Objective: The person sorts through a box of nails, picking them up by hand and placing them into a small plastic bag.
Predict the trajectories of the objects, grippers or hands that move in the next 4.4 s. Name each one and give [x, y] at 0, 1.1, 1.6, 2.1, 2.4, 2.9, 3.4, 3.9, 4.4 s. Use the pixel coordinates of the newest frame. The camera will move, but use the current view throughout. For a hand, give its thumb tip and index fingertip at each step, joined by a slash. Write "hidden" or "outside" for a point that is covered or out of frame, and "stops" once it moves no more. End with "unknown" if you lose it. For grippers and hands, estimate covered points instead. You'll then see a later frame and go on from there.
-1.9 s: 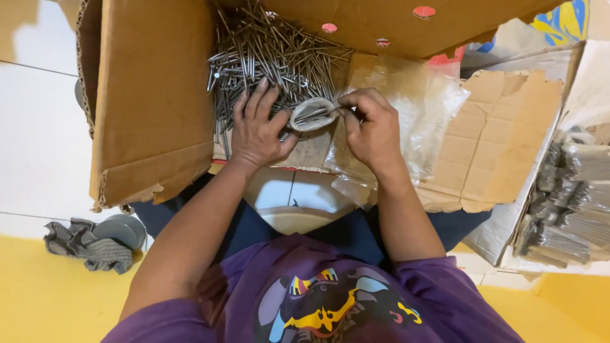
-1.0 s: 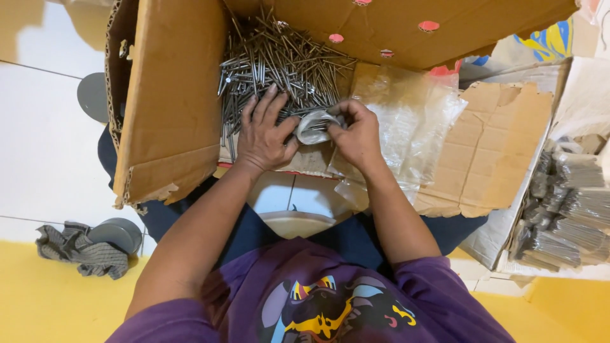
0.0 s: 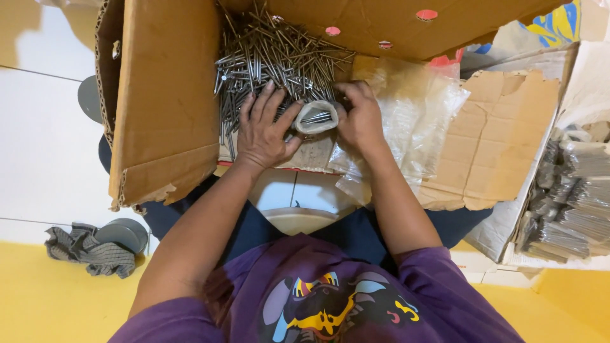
left hand: [306, 127]/[301, 103] [300, 126]/[294, 116] stops
right hand: [334, 103]/[334, 85] [343, 107]/[345, 89] [346, 99]/[344, 87] [340, 104]/[360, 67] [331, 107]/[330, 96] [347, 110]/[343, 102] [342, 124]/[343, 106] [337, 119]/[344, 103] [333, 112]/[347, 97]

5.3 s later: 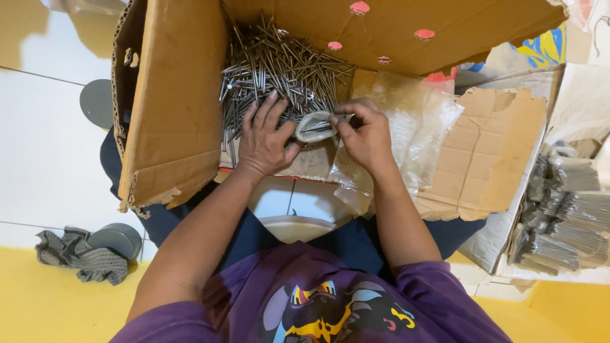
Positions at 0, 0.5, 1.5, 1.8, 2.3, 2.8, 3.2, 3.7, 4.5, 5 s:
left hand: [300, 136]/[291, 127] [303, 137]/[291, 127] [305, 138]/[291, 127] [308, 140]/[292, 127] [308, 139]/[293, 126] [303, 137]/[293, 126] [297, 135]/[293, 126] [305, 138]/[293, 126] [313, 145]/[293, 125] [308, 144]/[295, 126]
right hand: [336, 117]/[336, 108] [339, 107]/[341, 94] [339, 117]/[360, 75] [331, 118]/[333, 104] [327, 134]/[325, 123] [341, 113]/[336, 103] [335, 117]/[334, 99] [347, 120]/[360, 73] [333, 127]/[328, 118] [334, 127]/[329, 121]

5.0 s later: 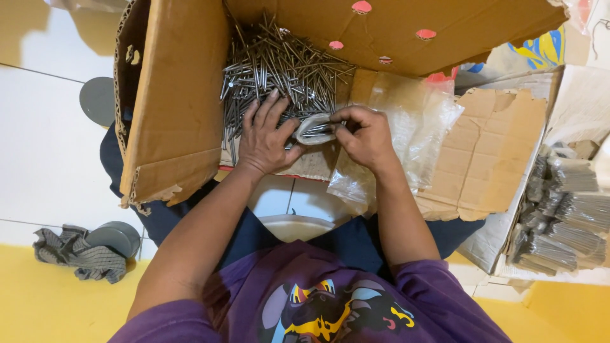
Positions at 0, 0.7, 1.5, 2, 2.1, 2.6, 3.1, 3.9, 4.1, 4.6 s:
right hand: [335, 126]/[330, 119] [332, 121]/[328, 110] [328, 129]/[328, 119] [339, 104]/[340, 93] [341, 101]/[345, 89] [335, 116]/[342, 101] [347, 117]/[352, 91] [337, 130]/[341, 123] [329, 136]/[328, 129] [335, 125]/[338, 112]

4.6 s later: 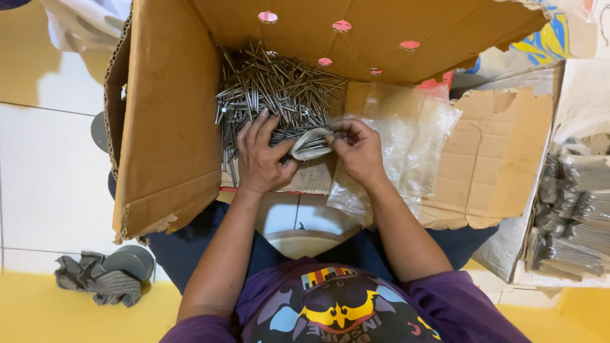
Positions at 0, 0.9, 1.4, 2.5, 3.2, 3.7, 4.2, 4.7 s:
right hand: [327, 138]/[329, 125] [329, 118]/[333, 114] [344, 134]/[343, 108] [329, 132]/[321, 123] [334, 137]/[331, 132] [325, 140]/[320, 135] [323, 150]/[319, 143] [328, 142]/[327, 127]

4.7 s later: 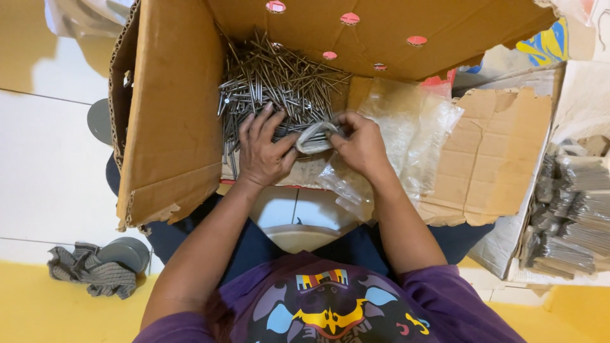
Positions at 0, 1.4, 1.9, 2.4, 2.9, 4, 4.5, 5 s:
left hand: [298, 143]/[298, 137] [307, 149]/[294, 137] [309, 153]/[293, 136] [296, 149]/[291, 140] [297, 149]/[291, 140] [310, 161]/[299, 141] [309, 157]/[308, 151] [304, 149]/[300, 153]
right hand: [332, 138]/[331, 122] [337, 128]/[339, 111] [342, 126]/[338, 114] [352, 124]/[366, 87] [326, 140]/[321, 130] [334, 137]/[332, 120] [336, 142]/[333, 125] [338, 136]/[338, 127]

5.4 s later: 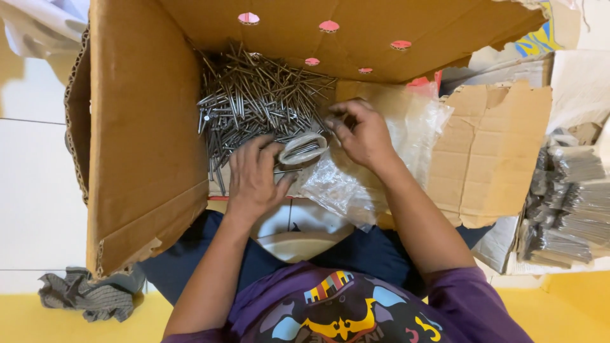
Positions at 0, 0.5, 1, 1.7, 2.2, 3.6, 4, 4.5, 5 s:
left hand: [292, 176]/[281, 147] [287, 162]/[278, 150] stops
right hand: [332, 125]/[330, 109] [322, 131]/[320, 111] [346, 129]/[344, 119] [328, 136]/[329, 123] [314, 155]/[314, 148] [325, 135]/[318, 119] [334, 121]/[335, 113] [322, 136]/[324, 125] [308, 152]/[306, 146]

